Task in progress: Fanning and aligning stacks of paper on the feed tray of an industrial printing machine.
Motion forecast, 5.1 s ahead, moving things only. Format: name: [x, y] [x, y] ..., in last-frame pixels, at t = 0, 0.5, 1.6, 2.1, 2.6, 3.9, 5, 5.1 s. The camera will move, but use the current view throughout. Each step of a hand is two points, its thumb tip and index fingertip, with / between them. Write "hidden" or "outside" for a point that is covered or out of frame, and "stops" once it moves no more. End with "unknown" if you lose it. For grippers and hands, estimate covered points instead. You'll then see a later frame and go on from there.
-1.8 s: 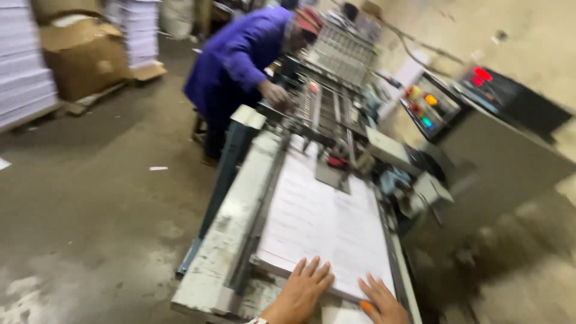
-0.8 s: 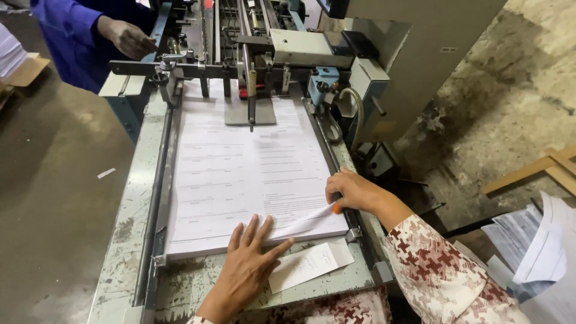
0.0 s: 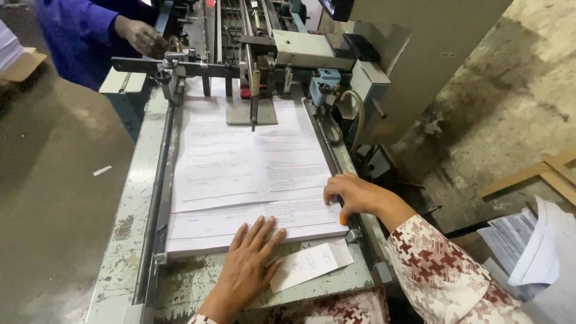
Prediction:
printed white paper sheet: hidden hidden hidden hidden [253, 178] [251, 173] [252, 171] [252, 159]
left hand: [285, 259]/[285, 229] [281, 264]/[284, 233] [277, 265]/[278, 240] [277, 265]/[280, 239] [275, 266]/[282, 235] [285, 265]/[285, 234] stops
right hand: [344, 226]/[331, 207] [271, 217]/[267, 211] [274, 235]/[257, 220] [266, 235]/[255, 221] [277, 241]/[252, 228] [343, 226]/[333, 212] [339, 220]/[336, 208] [342, 224]/[335, 208]

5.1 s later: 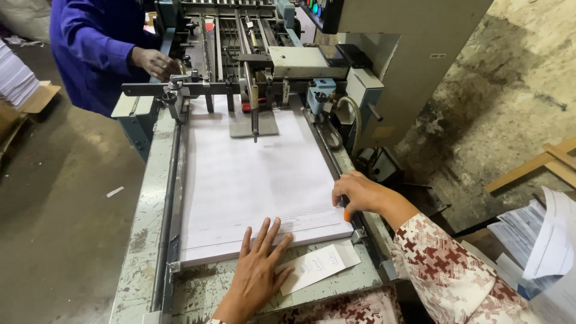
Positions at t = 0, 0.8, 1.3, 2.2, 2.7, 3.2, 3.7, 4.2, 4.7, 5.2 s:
printed white paper sheet: hidden hidden hidden hidden [254, 183] [254, 183] [257, 182] [257, 181] [254, 163] [255, 161]
left hand: [295, 265]/[291, 235] [292, 267]/[288, 238] [286, 269]/[288, 247] [285, 270]/[284, 250] [288, 270]/[290, 239] [292, 267]/[292, 236] stops
right hand: [347, 223]/[338, 208] [270, 234]/[263, 217] [239, 243]/[233, 228] [271, 251]/[275, 237] [295, 243]/[285, 227] [341, 234]/[335, 218] [348, 232]/[337, 216] [343, 225]/[338, 217] [347, 231]/[336, 214] [288, 228]/[280, 220]

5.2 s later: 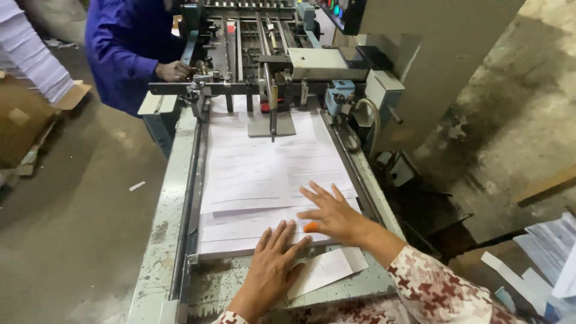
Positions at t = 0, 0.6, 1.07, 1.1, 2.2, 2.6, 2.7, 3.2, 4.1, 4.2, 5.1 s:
printed white paper sheet: hidden hidden hidden hidden [272, 180] [272, 180] [272, 180] [272, 180] [273, 179] [269, 156] hidden
left hand: [303, 263]/[310, 236] [300, 263]/[308, 236] [299, 265]/[300, 249] [299, 264]/[302, 251] [273, 250]/[305, 232] [273, 250]/[307, 232] [274, 251]/[307, 232] [294, 258]/[304, 233] [307, 262]/[306, 233] [307, 263]/[307, 234] [307, 264]/[316, 241]
right hand: [304, 225]/[296, 217] [300, 221]/[299, 198] [287, 245]/[287, 219] [288, 242]/[285, 218] [363, 249]/[370, 217] [364, 250]/[371, 218] [364, 248]/[370, 216] [358, 229]/[343, 206] [356, 227]/[347, 215] [356, 229]/[346, 213] [361, 232]/[346, 212]

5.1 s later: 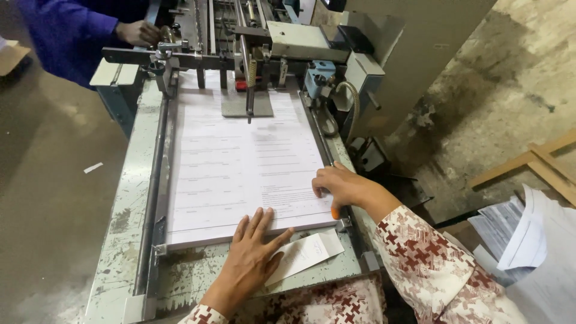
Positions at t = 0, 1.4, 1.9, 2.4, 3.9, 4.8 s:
printed white paper sheet: hidden [251, 162] [250, 163] [250, 126] hidden hidden
right hand: [337, 218]/[323, 199] [334, 210]/[327, 198] [336, 212]/[327, 198] [337, 216]/[313, 192] [338, 221]/[306, 185] [333, 211]/[306, 183]

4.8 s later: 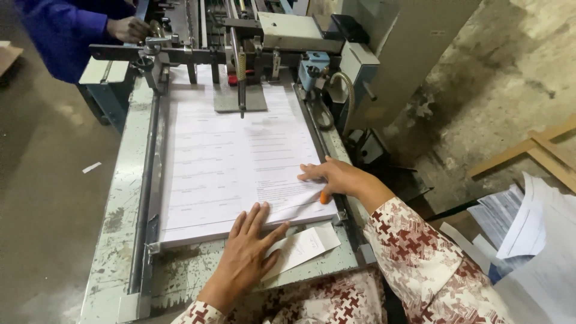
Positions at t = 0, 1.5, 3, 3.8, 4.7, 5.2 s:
printed white paper sheet: [241, 155] [239, 140] hidden hidden hidden hidden
right hand: [327, 203]/[300, 175] [277, 202]/[273, 176] [318, 203]/[340, 173] [321, 204]/[341, 176] [325, 206]/[341, 176] [319, 205]/[341, 176]

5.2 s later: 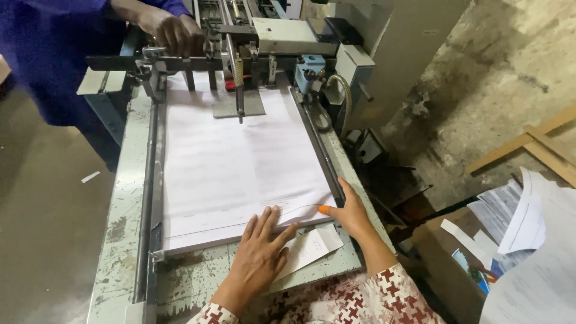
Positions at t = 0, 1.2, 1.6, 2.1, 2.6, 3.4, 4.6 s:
printed white paper sheet: [245, 160] [238, 147] hidden hidden hidden hidden hidden
left hand: [289, 249]/[297, 222] [284, 250]/[285, 227] [282, 253]/[287, 227] [284, 253]/[285, 223] [286, 252]/[288, 217] [289, 250]/[292, 218] [291, 250]/[299, 221]
right hand: [320, 207]/[341, 177] [251, 214]/[255, 191] [259, 218]/[260, 196] [310, 213]/[315, 186] [339, 210]/[346, 187] [328, 212]/[345, 185] [324, 208]/[347, 182]

